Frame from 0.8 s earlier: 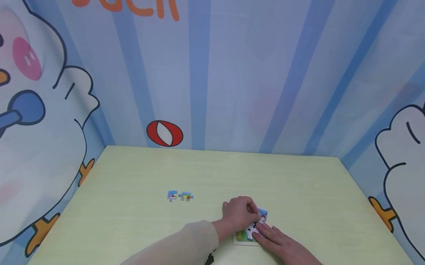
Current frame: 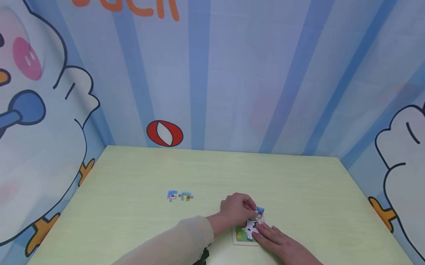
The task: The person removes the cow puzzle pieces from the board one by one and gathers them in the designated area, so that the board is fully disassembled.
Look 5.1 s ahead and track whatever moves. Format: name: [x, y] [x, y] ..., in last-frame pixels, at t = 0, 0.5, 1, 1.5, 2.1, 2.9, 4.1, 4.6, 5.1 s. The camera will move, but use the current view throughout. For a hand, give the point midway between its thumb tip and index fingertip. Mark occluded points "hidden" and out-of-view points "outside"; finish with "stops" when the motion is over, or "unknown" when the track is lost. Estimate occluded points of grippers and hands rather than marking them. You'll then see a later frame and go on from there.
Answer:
blue sky corner puzzle piece: [259, 213] [248, 201] [227, 193] [209, 191] [205, 195] [201, 196] stops
left hand: [252, 205] [241, 196] [223, 189] [206, 186] [200, 190] [196, 188] [202, 192] [217, 199] [234, 209]

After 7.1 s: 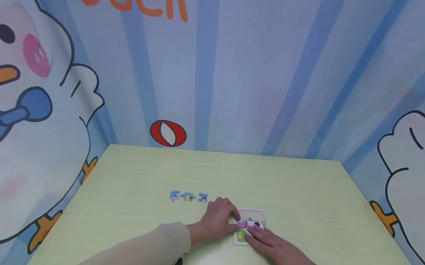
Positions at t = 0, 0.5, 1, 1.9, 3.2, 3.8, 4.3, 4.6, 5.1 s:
pink cow face puzzle piece: [242, 224] [242, 224] [242, 223] [243, 224] [225, 212] [202, 210] [186, 213] [178, 212] [174, 210]
left hand: [237, 218] [237, 217] [238, 215] [239, 215] [222, 205] [201, 204] [187, 206] [179, 206] [176, 203]

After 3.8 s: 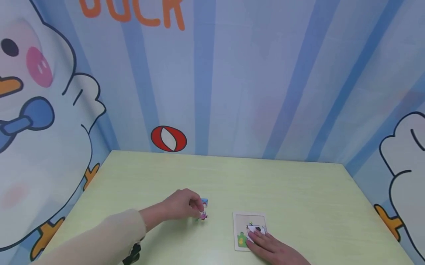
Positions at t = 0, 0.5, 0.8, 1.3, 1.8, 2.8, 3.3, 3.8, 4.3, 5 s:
pink cow face puzzle piece: [203, 215] [186, 218] [179, 217] [175, 215] stops
left hand: [202, 208] [187, 210] [179, 211] [176, 208] [175, 209] [174, 209] [174, 209] [180, 202] [204, 199] [238, 211]

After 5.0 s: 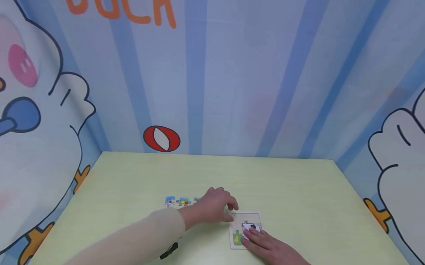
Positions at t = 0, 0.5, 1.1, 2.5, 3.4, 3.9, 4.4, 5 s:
left hand: [233, 209] [239, 213] [240, 216] [244, 219] stops

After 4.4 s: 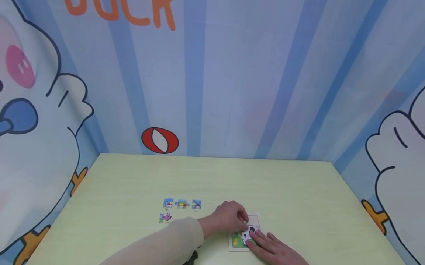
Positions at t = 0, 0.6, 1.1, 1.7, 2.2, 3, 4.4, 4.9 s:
white cow body puzzle piece: [246, 230] [246, 230] [241, 224] [227, 210] [206, 210] [187, 219] [180, 221] [180, 221]
left hand: [244, 219] [242, 219] [238, 213] [226, 202] [208, 201] [191, 208] [182, 213] [182, 215]

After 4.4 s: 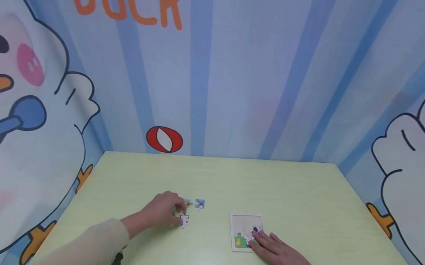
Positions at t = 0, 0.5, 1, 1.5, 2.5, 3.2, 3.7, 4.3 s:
left hand: [185, 212] [185, 214] [184, 214] [183, 213] [206, 204] [233, 209] [241, 212] [249, 218]

